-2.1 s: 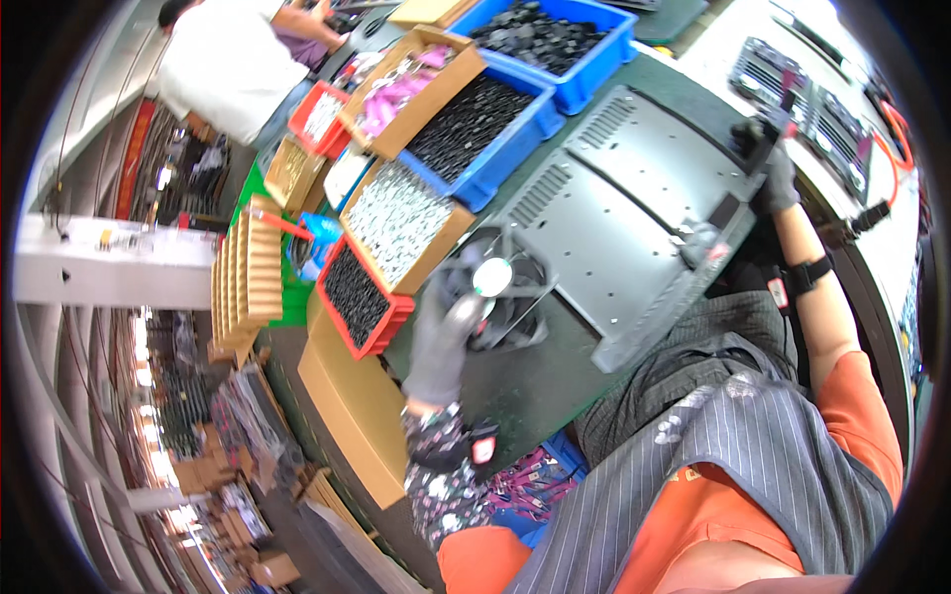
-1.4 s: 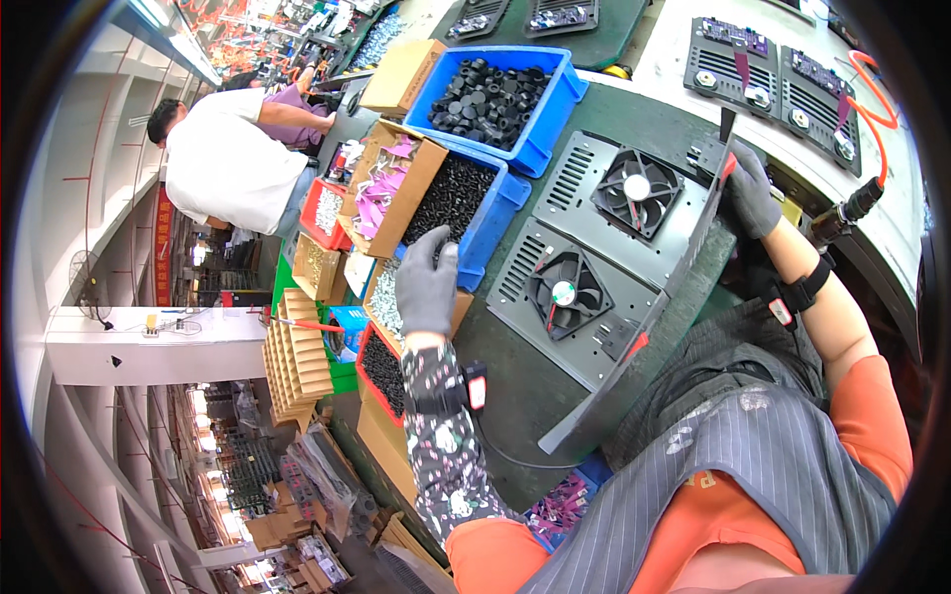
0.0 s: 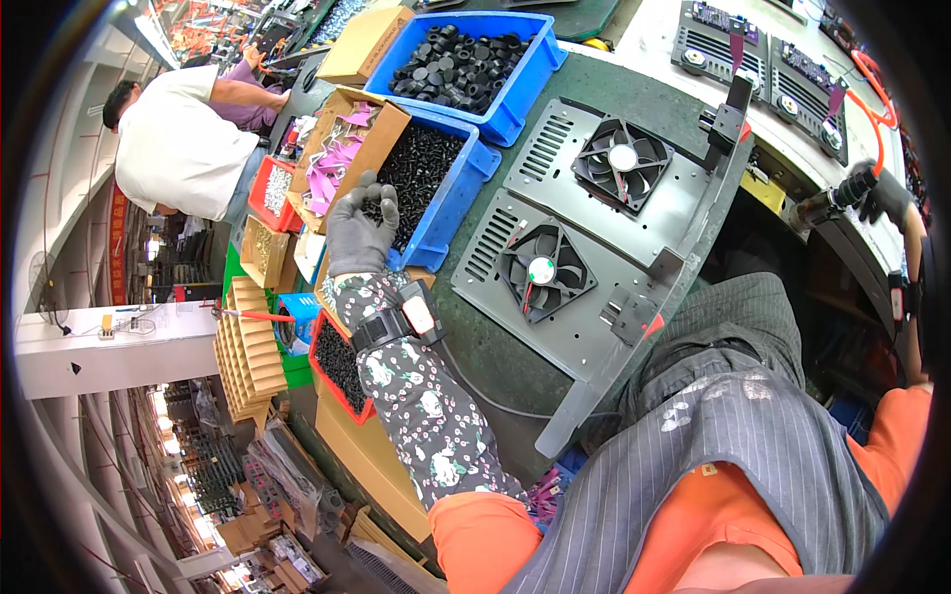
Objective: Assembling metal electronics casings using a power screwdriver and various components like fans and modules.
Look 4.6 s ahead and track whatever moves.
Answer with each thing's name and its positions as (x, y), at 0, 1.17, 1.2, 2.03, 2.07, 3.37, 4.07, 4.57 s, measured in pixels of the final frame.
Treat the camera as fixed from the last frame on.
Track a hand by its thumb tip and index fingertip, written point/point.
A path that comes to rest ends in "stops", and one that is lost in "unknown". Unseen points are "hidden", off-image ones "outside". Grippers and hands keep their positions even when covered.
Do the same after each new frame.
black cooling fan: (623, 159) (623, 159) (623, 159) (623, 159) (623, 159) (623, 159) (686, 201) (705, 195)
pneumatic power screwdriver: (835, 198) (852, 258) (847, 271) (804, 370) (805, 369) (817, 252) (825, 249) (840, 257)
small black screws: (371, 211) hidden hidden (688, 306) (689, 305) hidden hidden hidden
left hand: (360, 191)/(371, 173) (595, 412)/(611, 399) (605, 408)/(620, 396) (674, 299)/(691, 288) (677, 298)/(693, 287) (580, 226)/(568, 188) (679, 215)/(662, 224) (686, 179)/(688, 202)
right hand: (858, 190)/(848, 202) (872, 308)/(858, 284) (862, 318)/(846, 292) (794, 412)/(774, 372) (795, 412)/(774, 371) (825, 315)/(799, 247) (843, 313)/(805, 249) (847, 313)/(812, 249)

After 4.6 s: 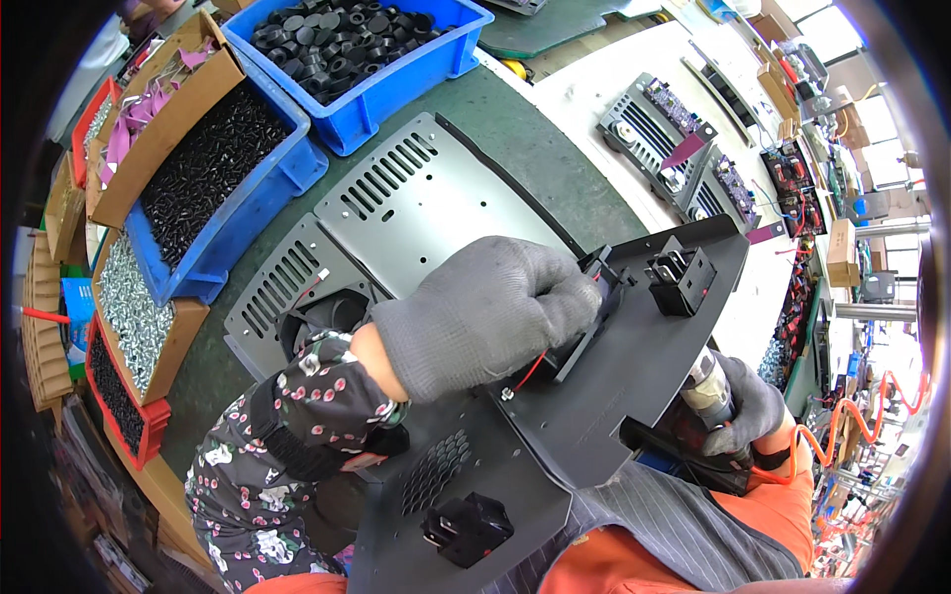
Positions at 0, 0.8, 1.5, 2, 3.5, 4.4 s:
black cooling fan: (585, 309) (521, 328) hidden hidden hidden hidden
pneumatic power screwdriver: (713, 398) (698, 389) (623, 491) (574, 538) (660, 488) (618, 450)
small black screws: hidden hidden (359, 307) (275, 392) (573, 397) (529, 365)
left hand: (580, 298)/(563, 315) (488, 217)/(468, 207) (289, 243)/(357, 211) (198, 373)/(269, 291) (496, 551)/(389, 412) (536, 432)/(491, 372)
right hand: (706, 453)/(677, 375) (688, 450)/(683, 379) (626, 560)/(598, 489) outside/(544, 535) (658, 551)/(631, 484) (627, 502)/(603, 444)

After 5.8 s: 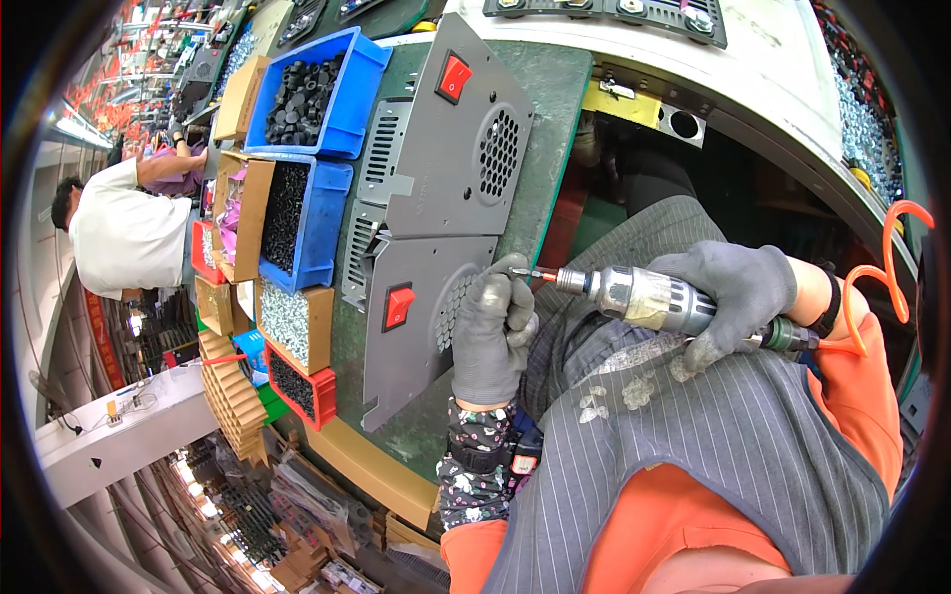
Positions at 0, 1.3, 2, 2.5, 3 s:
pneumatic power screwdriver: (664, 303) (639, 253) (646, 269) (665, 282) (668, 298)
small black screws: (519, 272) (509, 211) hidden hidden (528, 263)
left hand: (494, 273)/(522, 257) (442, 201)/(431, 210) (519, 314)/(546, 294) (481, 256)/(520, 279) (503, 242)/(531, 282)
right hand: (692, 369)/(653, 306) (648, 299)/(625, 257) (657, 314)/(640, 260) (691, 340)/(658, 285) (699, 355)/(662, 300)

